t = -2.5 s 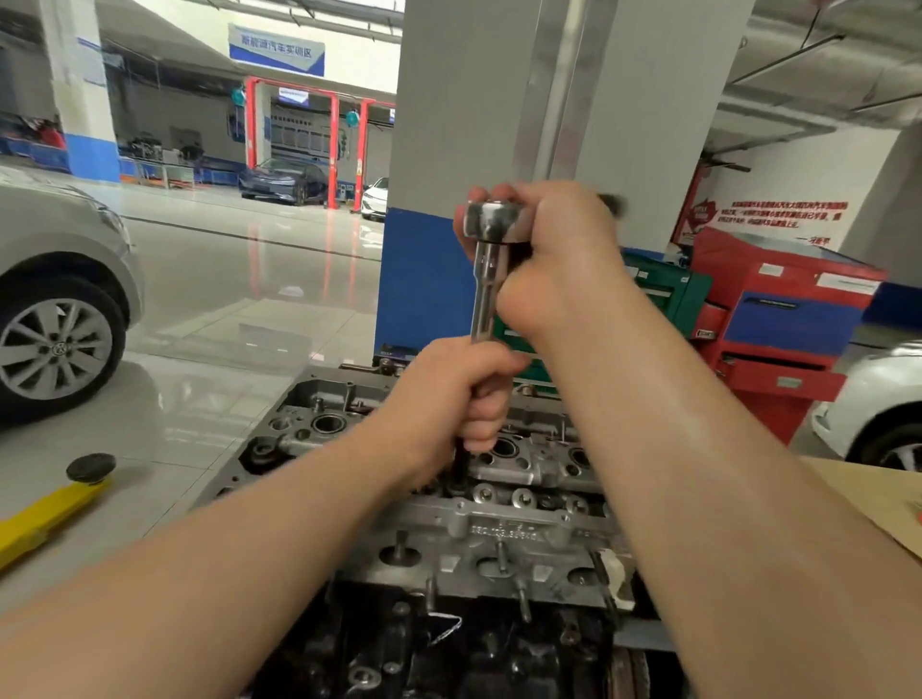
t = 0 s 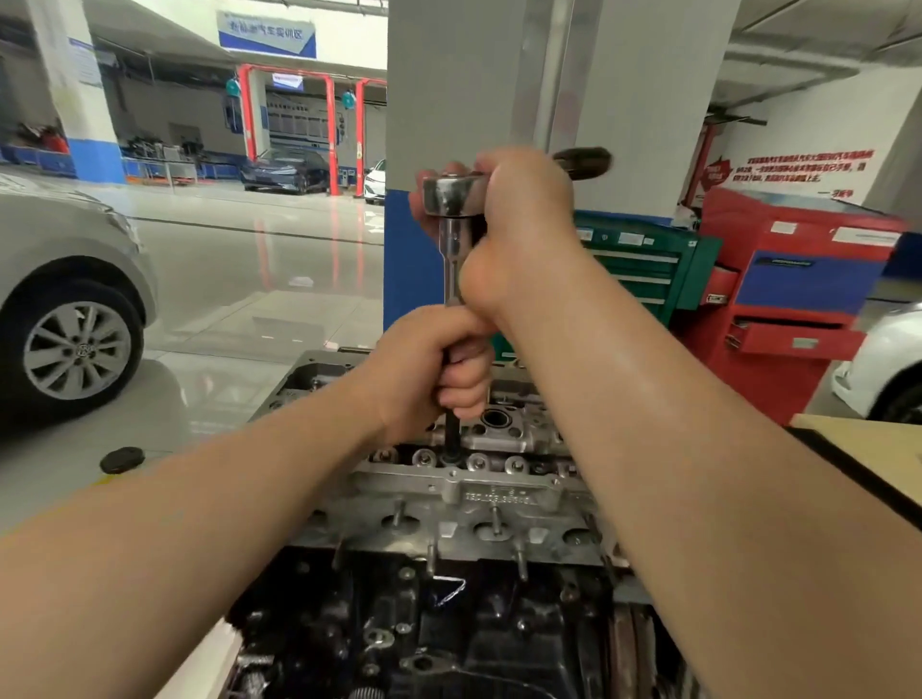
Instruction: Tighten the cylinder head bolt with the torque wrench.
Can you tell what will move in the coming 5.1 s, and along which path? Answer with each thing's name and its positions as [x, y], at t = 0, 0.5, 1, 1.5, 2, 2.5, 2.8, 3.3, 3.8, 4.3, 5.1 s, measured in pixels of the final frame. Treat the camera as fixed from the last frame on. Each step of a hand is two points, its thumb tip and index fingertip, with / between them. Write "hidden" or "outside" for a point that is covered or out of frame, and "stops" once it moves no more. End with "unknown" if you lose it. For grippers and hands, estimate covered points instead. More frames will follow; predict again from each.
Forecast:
chrome ratchet wrench with extension bar: [455, 235] [457, 234] [476, 243] [472, 237] [486, 245] [471, 242] [473, 273] [475, 271] [474, 242] [469, 251] [640, 207]
left hand: [498, 330]/[457, 353] [494, 327]/[462, 336] [496, 332]/[480, 349] [486, 340]/[481, 356] [488, 339]/[489, 336] [478, 340]/[479, 348] [485, 335]/[485, 343] [509, 327]/[494, 329] [511, 276]/[487, 298] [507, 285]/[477, 301] [499, 308]/[470, 334]
right hand: [458, 179]/[454, 181] [456, 190]/[450, 185] [454, 179]/[448, 178] [522, 185]/[497, 225] [444, 182]/[492, 214] [391, 166]/[444, 236] [463, 177]/[495, 207] [431, 171]/[476, 219] [430, 178]/[467, 220] [421, 188]/[450, 218] [433, 189]/[466, 206]

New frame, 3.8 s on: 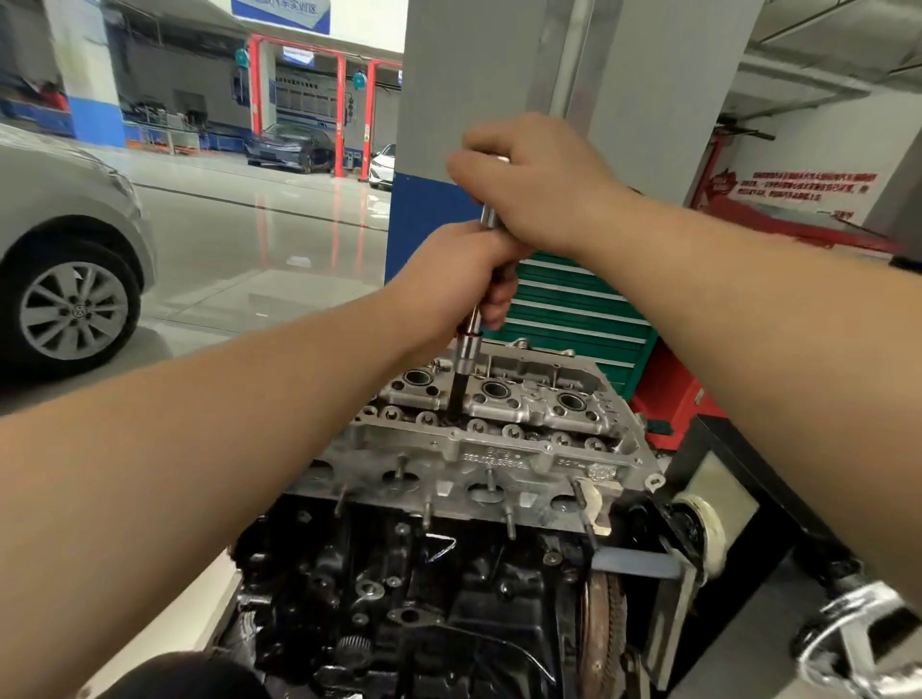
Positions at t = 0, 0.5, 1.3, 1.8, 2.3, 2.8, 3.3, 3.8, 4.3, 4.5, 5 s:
chrome ratchet wrench with extension bar: [491, 216] [486, 224] [647, 193] [642, 186] [644, 200] [480, 250] [483, 246] [480, 242] [483, 247] [464, 348] [462, 365]
left hand: [522, 252]/[499, 270] [518, 260]/[490, 272] [509, 281]/[481, 302] [509, 283]/[477, 299] [517, 294]/[469, 287] [517, 287]/[482, 298] [522, 285]/[491, 293] [520, 283]/[478, 286] [516, 288]/[473, 285] [499, 289]/[492, 292] [505, 287]/[479, 284]
right hand: [455, 152]/[487, 195] [446, 161]/[471, 193] [458, 164]/[487, 182] [448, 163]/[489, 181] [438, 166]/[464, 183] [432, 139]/[485, 194] [439, 145]/[477, 199] [430, 153]/[472, 197] [446, 175]/[485, 193] [451, 161]/[474, 186] [439, 157]/[462, 199]

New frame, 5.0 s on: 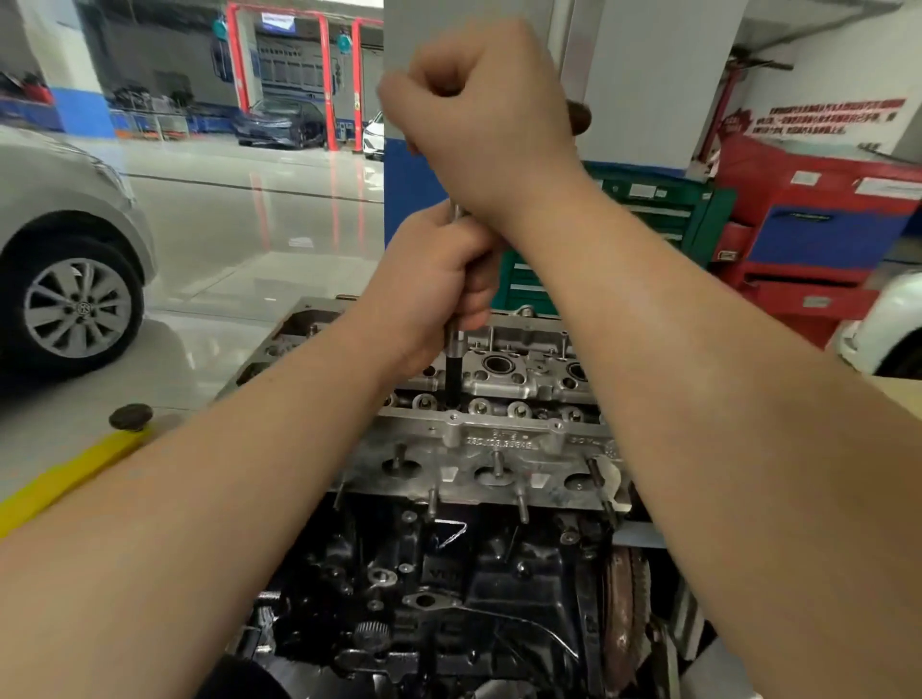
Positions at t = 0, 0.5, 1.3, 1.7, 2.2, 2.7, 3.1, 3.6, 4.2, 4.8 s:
chrome ratchet wrench with extension bar: [457, 340] [656, 137] [495, 186] [480, 175] [458, 177] [478, 180] [481, 174] [470, 164] [493, 168] [465, 172]
left hand: [500, 248]/[468, 247] [510, 251]/[482, 272] [528, 274]/[488, 306] [507, 235]/[484, 304] [506, 265]/[463, 309] [512, 266]/[487, 289] [521, 237]/[492, 243] [518, 229]/[474, 237] [519, 237]/[460, 239] [514, 242]/[481, 253]
right hand: [408, 94]/[441, 146] [455, 95]/[452, 104] [558, 161]/[562, 172] [551, 154]/[582, 165] [478, 153]/[505, 156] [451, 170]/[484, 170] [501, 167]/[556, 159] [487, 178]/[543, 160] [496, 204]/[548, 175] [502, 163]/[536, 165]

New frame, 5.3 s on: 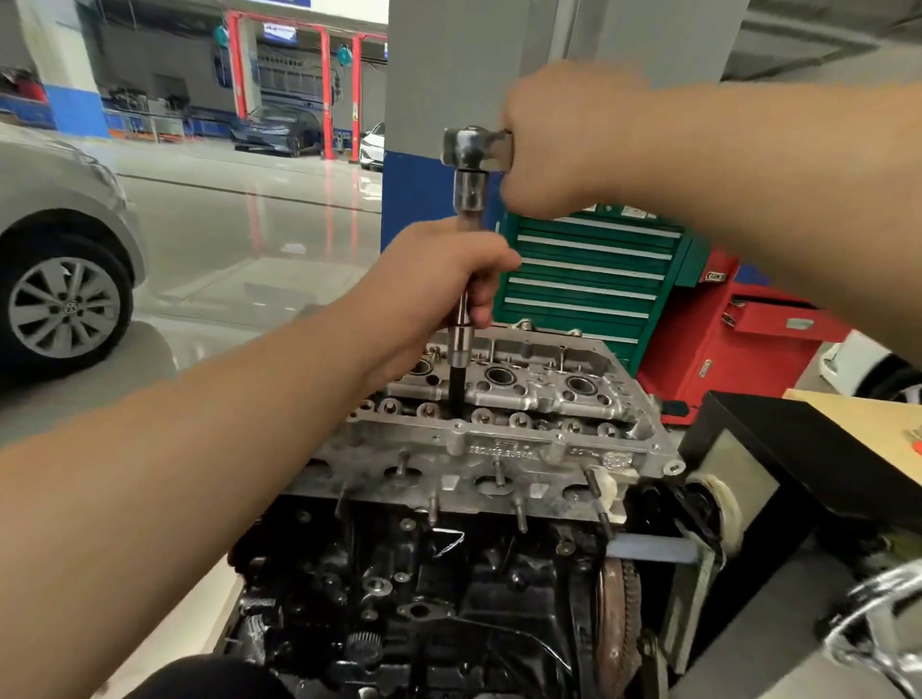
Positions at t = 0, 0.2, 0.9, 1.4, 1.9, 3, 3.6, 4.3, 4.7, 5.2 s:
chrome ratchet wrench with extension bar: [470, 192] [482, 191] [503, 226] [481, 205] [486, 223] [503, 206] [513, 214] [492, 214] [505, 221] [497, 170]
left hand: [516, 272]/[492, 274] [524, 274]/[501, 273] [524, 266]/[505, 280] [502, 258]/[491, 282] [510, 259]/[503, 289] [203, 279]/[202, 275] [277, 317]/[289, 319] [268, 307]/[286, 313] stops
right hand: [515, 173]/[538, 177] [518, 175]/[547, 181] [434, 178]/[471, 184] [424, 130]/[464, 176] [452, 130]/[512, 161] [438, 286]/[430, 322] [444, 287]/[443, 324] [436, 280]/[430, 315] [439, 287]/[433, 322] [428, 226]/[415, 264]

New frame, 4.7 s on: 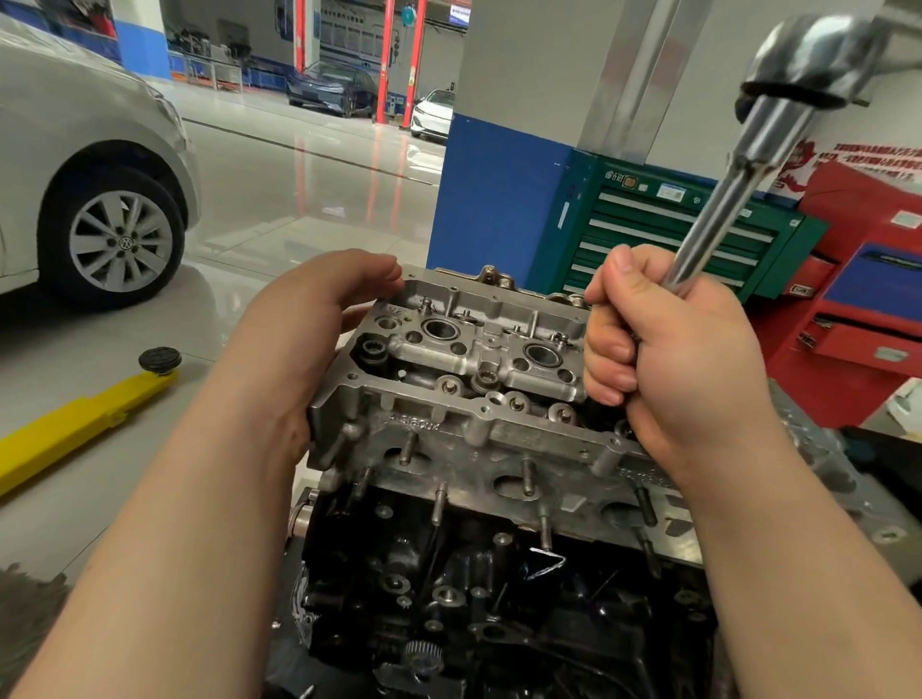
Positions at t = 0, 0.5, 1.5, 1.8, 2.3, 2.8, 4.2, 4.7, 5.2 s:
chrome ratchet wrench with extension bar: [743, 176] [788, 90] [604, 89] [621, 89] [613, 101] [582, 89] [559, 113] [546, 147] [553, 140]
left hand: [386, 265]/[404, 275] [388, 263]/[404, 274] [386, 264]/[404, 280] [388, 265]/[406, 278] [385, 263]/[403, 276] [387, 263]/[404, 277] [488, 374]/[482, 356] [486, 376]/[487, 356] [521, 321]/[500, 328]
right hand: [607, 259]/[595, 303] [629, 172]/[602, 222] [495, 174]/[478, 226] [509, 177]/[496, 225] [490, 189]/[478, 243] [490, 172]/[481, 226] [467, 193]/[459, 223] [564, 43]/[517, 137] [591, 52]/[514, 128]

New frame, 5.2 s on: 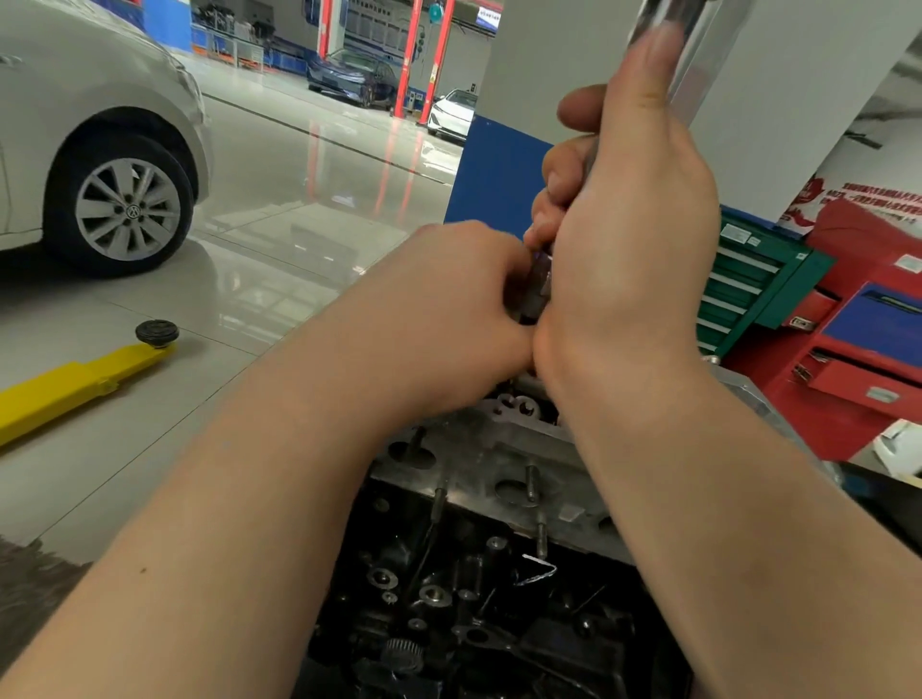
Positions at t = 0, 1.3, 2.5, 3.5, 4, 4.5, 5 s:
chrome ratchet wrench with extension bar: [594, 151] [651, 101] outside [641, 77] [618, 101] [612, 113] [600, 92]
left hand: [542, 327]/[517, 333] [663, 146]/[581, 240] [687, 152]/[647, 131] [660, 166]/[609, 177] [644, 205]/[586, 209] [650, 215]/[570, 265] [636, 229]/[570, 267]
right hand: [643, 68]/[557, 136] outside/[655, 14] outside/[669, 1] outside/[635, 12] outside/[655, 21] outside/[671, 7] [662, 1]/outside

